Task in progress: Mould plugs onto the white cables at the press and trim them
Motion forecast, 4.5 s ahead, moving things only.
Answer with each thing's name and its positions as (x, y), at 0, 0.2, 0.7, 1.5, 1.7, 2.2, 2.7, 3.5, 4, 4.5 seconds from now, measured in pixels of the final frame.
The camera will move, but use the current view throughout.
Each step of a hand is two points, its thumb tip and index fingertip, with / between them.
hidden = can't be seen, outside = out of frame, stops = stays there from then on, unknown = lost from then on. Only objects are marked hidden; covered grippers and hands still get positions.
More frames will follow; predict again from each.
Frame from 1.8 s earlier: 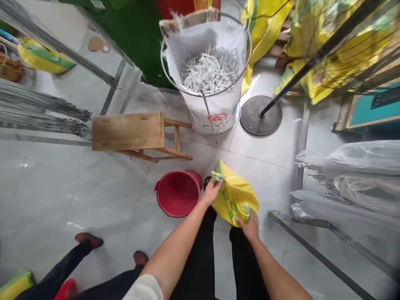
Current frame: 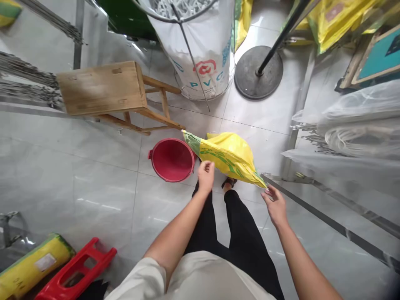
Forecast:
yellow woven PVC sack: (229, 156) (229, 156) (234, 160) (205, 143) (200, 139) (196, 139) (191, 142) (189, 141) (188, 143) (190, 145)
left hand: (214, 163)/(212, 162) (253, 188)/(251, 186) (209, 160)/(208, 162) (186, 136)/(187, 138) (179, 134)/(184, 139) (176, 134)/(182, 139) (179, 134)/(182, 132) (179, 131)/(182, 132) (182, 132)/(185, 131) (184, 134)/(187, 134)
right hand: (262, 191)/(267, 185) (266, 194)/(269, 187) (267, 184)/(267, 177) (189, 138)/(186, 129) (186, 138)/(182, 130) (182, 137)/(180, 137) (178, 131)/(181, 134) (179, 131)/(182, 133) (179, 130)/(183, 132) (183, 132)/(188, 134)

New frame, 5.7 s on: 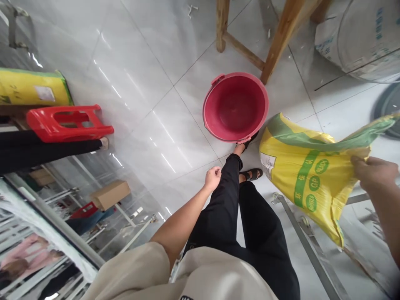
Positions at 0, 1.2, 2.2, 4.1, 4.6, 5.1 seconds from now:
yellow woven PVC sack: (309, 171) hidden (280, 158) (283, 159) (325, 206) (344, 157)
left hand: (220, 172)/(222, 170) (217, 188)/(216, 192) (247, 154)/(248, 155) (277, 133)/(272, 141) (288, 211)/(276, 209) (282, 167)/(277, 167)

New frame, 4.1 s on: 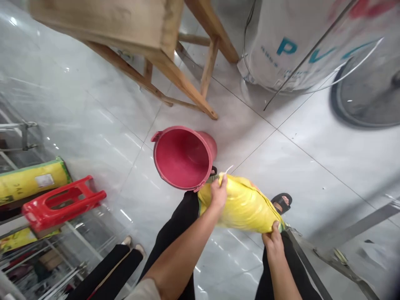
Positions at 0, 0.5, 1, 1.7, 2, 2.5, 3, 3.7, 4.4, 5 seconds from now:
yellow woven PVC sack: (244, 205) outside (279, 221) (264, 193) (271, 200) (245, 201) (261, 192) (271, 194) (261, 191) (262, 195)
left hand: (228, 174)/(227, 183) outside (202, 259)/(206, 249) (209, 248)/(218, 250) (202, 254)/(213, 261) (187, 260)/(203, 259) (181, 256)/(199, 248) (192, 261)/(190, 238) (375, 268)/(339, 248) (374, 283)/(351, 263)

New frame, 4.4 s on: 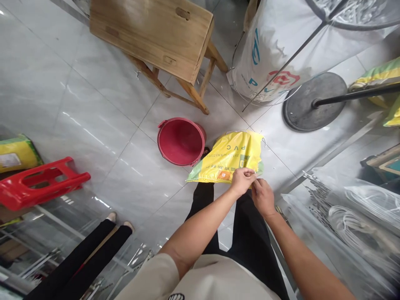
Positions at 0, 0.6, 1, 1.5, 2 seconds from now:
right hand: (253, 184)/(250, 184) (257, 174)/(255, 174) (257, 175)/(254, 175) (259, 176)/(257, 174) (260, 176)/(258, 177)

